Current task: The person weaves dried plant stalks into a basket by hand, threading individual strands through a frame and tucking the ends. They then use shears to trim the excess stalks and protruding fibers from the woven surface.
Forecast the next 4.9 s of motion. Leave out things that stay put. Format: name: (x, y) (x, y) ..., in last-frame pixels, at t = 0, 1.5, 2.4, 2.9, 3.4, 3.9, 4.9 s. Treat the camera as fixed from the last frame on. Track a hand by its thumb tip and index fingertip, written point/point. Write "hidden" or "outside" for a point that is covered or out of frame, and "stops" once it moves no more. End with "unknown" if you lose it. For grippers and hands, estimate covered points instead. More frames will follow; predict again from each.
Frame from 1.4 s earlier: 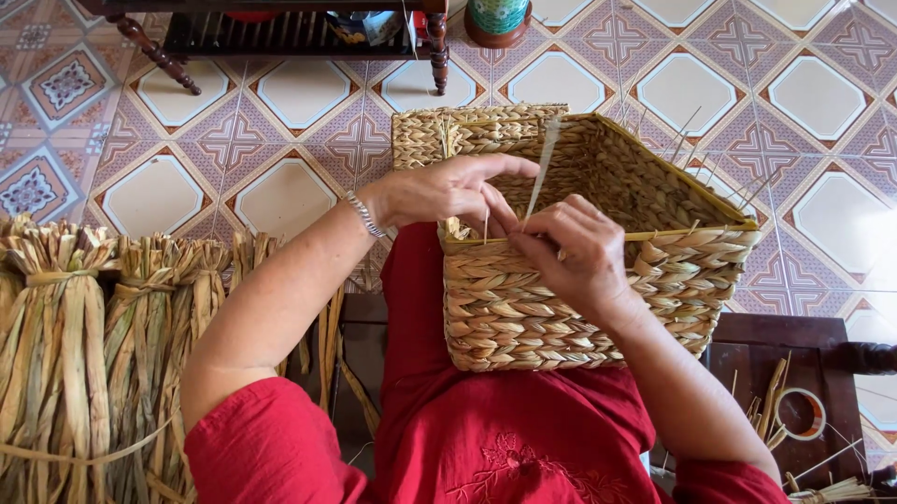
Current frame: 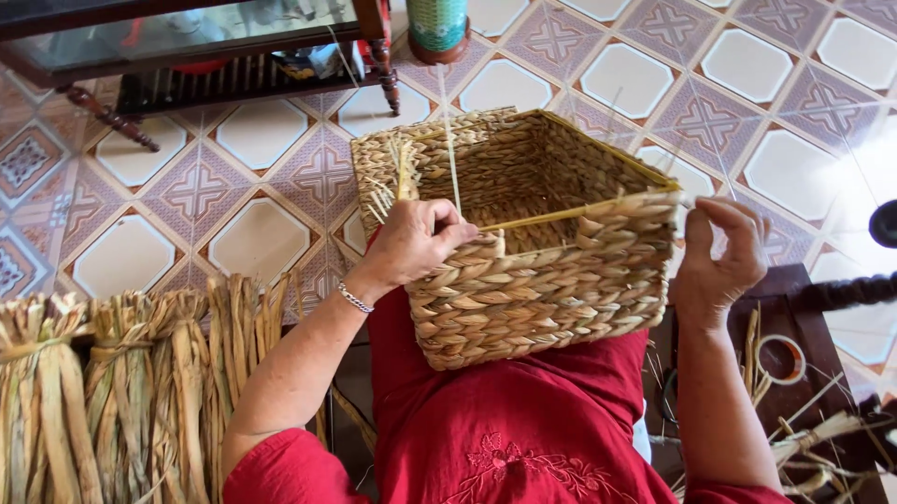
woven rectangular basket: (533, 245) (510, 233) (518, 217) (501, 220) (499, 215) (513, 221) (519, 221)
black-handled shears: hidden (674, 382) (653, 184) (562, 150) (527, 155) (542, 97) (502, 138)
left hand: (477, 231)/(463, 241) (418, 142)/(411, 144) (436, 242)/(363, 184) (438, 254)/(362, 196) (439, 254)/(364, 198) (424, 264)/(375, 208) (371, 283)/(414, 262)
right hand: (694, 213)/(696, 213) (671, 410)/(688, 396) (655, 225)/(667, 159) (557, 191)/(555, 127) (523, 193)/(517, 140) (546, 146)/(555, 98) (519, 162)/(510, 125)

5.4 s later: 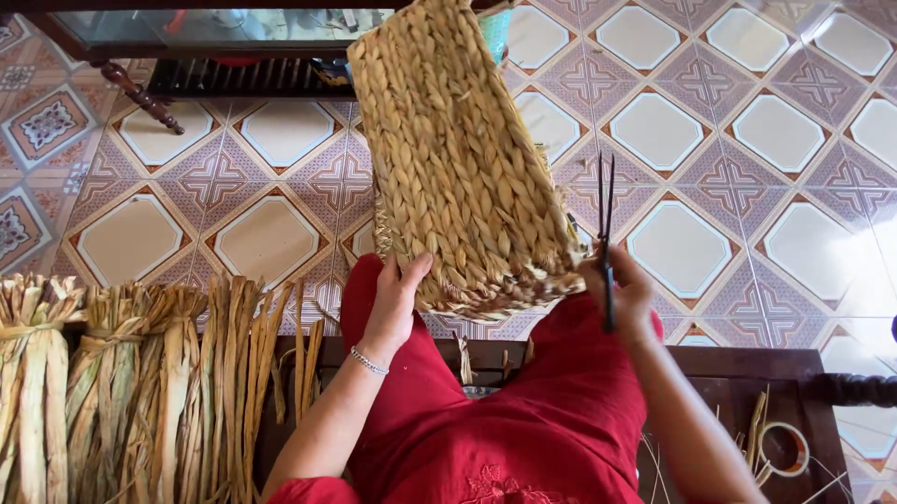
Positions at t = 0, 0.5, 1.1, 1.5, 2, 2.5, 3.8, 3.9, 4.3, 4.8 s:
woven rectangular basket: (462, 161) (478, 183) (477, 188) (472, 191) (475, 189) (476, 195) (472, 194) (472, 192) (493, 185) (488, 193)
black-handled shears: (605, 249) (608, 324) (578, 342) (578, 334) (574, 337) (575, 328) (563, 277) (559, 275) (601, 273) (613, 259)
left hand: (421, 257)/(422, 237) (435, 268)/(407, 244) (434, 275)/(414, 252) (432, 281)/(410, 258) (432, 288)/(410, 263) (433, 292)/(411, 267) (430, 296)/(404, 271) (430, 296)/(406, 270) (473, 266)/(468, 239) (514, 216)/(520, 211)
right hand: (586, 272)/(595, 249) (586, 327)/(590, 321) (584, 352)/(571, 336) (578, 340)/(572, 328) (570, 344)/(563, 342) (577, 340)/(569, 327) (560, 285)/(556, 291) (556, 286)/(555, 295) (586, 300)/(608, 259) (608, 293)/(622, 243)

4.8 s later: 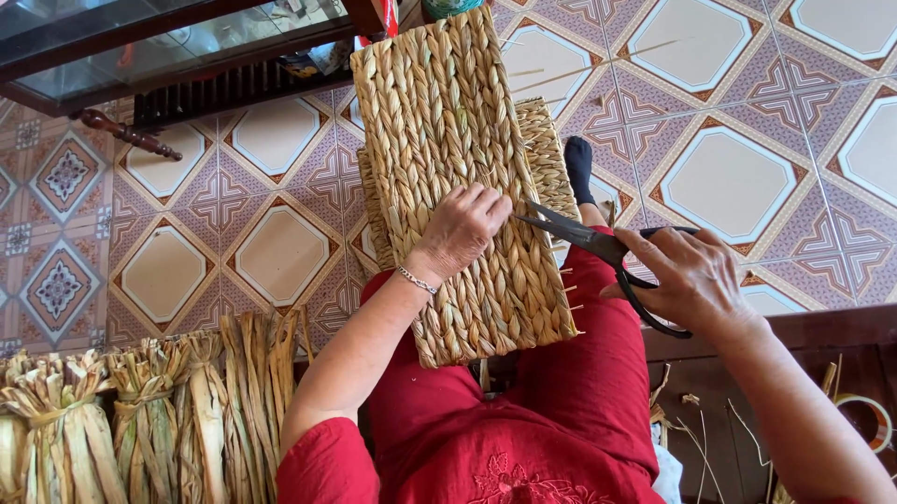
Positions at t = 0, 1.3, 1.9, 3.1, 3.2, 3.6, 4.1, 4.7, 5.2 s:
woven rectangular basket: (462, 186) (458, 198) (461, 208) (461, 214) (459, 214) (458, 214) (457, 204) (453, 206) (450, 201)
black-handled shears: (610, 249) (582, 222) (552, 223) (579, 208) (579, 206) (568, 198) (578, 216) (548, 251) (537, 259)
left hand: (496, 207)/(502, 200) (474, 187)/(476, 193) (472, 168)/(466, 176) (461, 146)/(473, 131) (473, 144)/(483, 143) (494, 157)/(485, 162) (455, 184)/(457, 191) (436, 196)/(432, 203) (455, 227)/(449, 230)
right hand: (608, 290)/(618, 230) (583, 267)/(595, 205) (548, 256)/(559, 203) (575, 245)/(591, 193) (577, 239)/(592, 191) (562, 233)/(577, 179) (578, 253)/(592, 202) (553, 296)/(557, 228) (545, 304)/(549, 241)

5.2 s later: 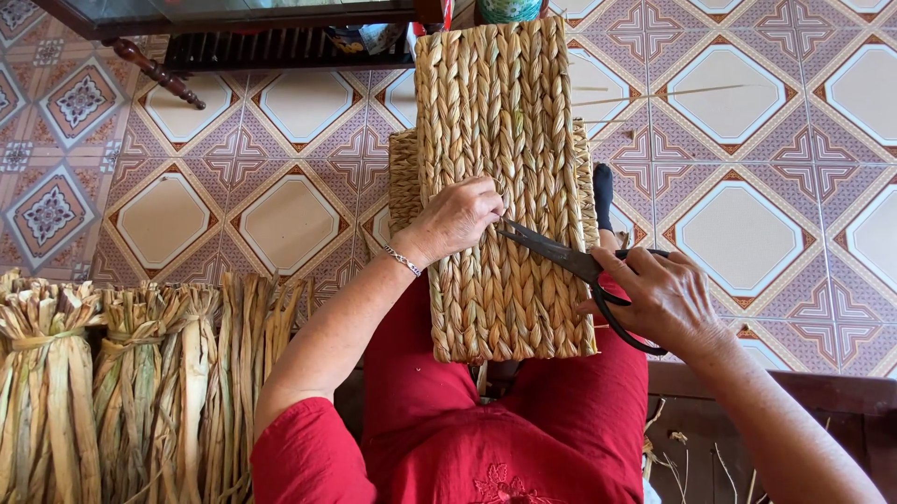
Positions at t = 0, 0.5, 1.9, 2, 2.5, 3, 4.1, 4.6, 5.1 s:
woven rectangular basket: (505, 190) (500, 185) (505, 196) (504, 196) (509, 199) (512, 199) (519, 202) stops
black-handled shears: (583, 266) (578, 262) (523, 233) (526, 233) (549, 214) (547, 217) (600, 210) (601, 209) (604, 192)
left hand: (498, 217)/(492, 220) (482, 182)/(475, 190) (439, 170)/(432, 175) (419, 167)/(414, 170) (478, 152)/(482, 146) (481, 149)/(473, 154) (491, 206)/(456, 152) stops
right hand: (581, 312)/(599, 250) (572, 301)/(592, 248) (516, 267)/(537, 214) (520, 268)/(539, 215) (537, 255)/(564, 196) (535, 250)/(563, 201) (612, 209)/(598, 235) (608, 210)/(598, 232) (615, 195)/(593, 210)

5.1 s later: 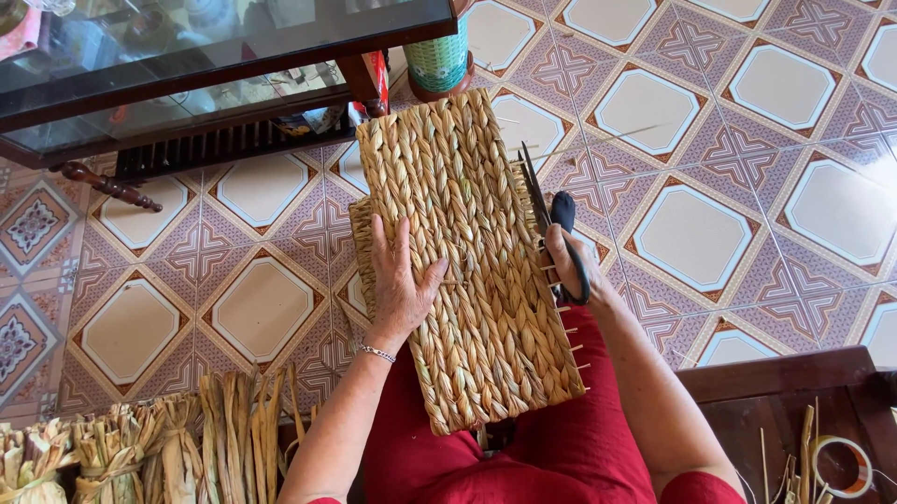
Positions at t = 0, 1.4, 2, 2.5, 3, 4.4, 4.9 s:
woven rectangular basket: (469, 260) (477, 263) (476, 252) (465, 241) (454, 222) (498, 325) (500, 295)
black-handled shears: (547, 227) (531, 175) (542, 176) (538, 172) (571, 217) (672, 342) (661, 342)
left hand: (444, 262)/(401, 217) (444, 273)/(401, 226) (379, 203)/(339, 197) (402, 149)/(346, 135) (375, 167)/(275, 90) (454, 269)/(454, 242) (553, 247)/(544, 238)
right hand: (555, 230)/(542, 243) (537, 172)/(529, 195) (519, 201)/(526, 187) (517, 209)/(525, 173) (546, 224)/(569, 191) (647, 370)/(660, 318) (657, 376)/(659, 331)

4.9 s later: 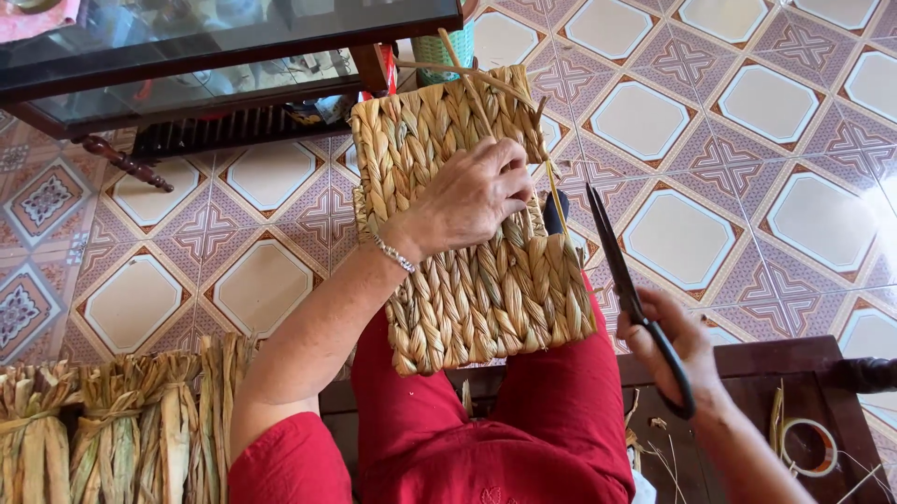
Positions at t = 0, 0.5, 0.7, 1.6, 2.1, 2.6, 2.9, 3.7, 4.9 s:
woven rectangular basket: (472, 224) (469, 233) (465, 243) (418, 277) (412, 284) (416, 284) (417, 287) (415, 287) (405, 289)
black-handled shears: (631, 301) (599, 333) (597, 339) (567, 344) (549, 322) (536, 318) (537, 323) (537, 319) (497, 288)
left hand: (529, 203)/(520, 194) (397, 90)/(361, 75) (382, 105)/(371, 106) (314, 162)/(323, 160) (300, 176)/(312, 172) (303, 176)/(313, 170) (303, 178)/(313, 170) (302, 180)/(314, 173) (297, 180)/(307, 174)
right hand: (626, 331)/(630, 292) (576, 354)/(603, 315) (574, 360)/(601, 318) (596, 368)/(547, 336) (582, 341)/(526, 316) (553, 341)/(520, 296) (563, 344)/(517, 307) (559, 340)/(519, 310) (490, 332)/(484, 284)

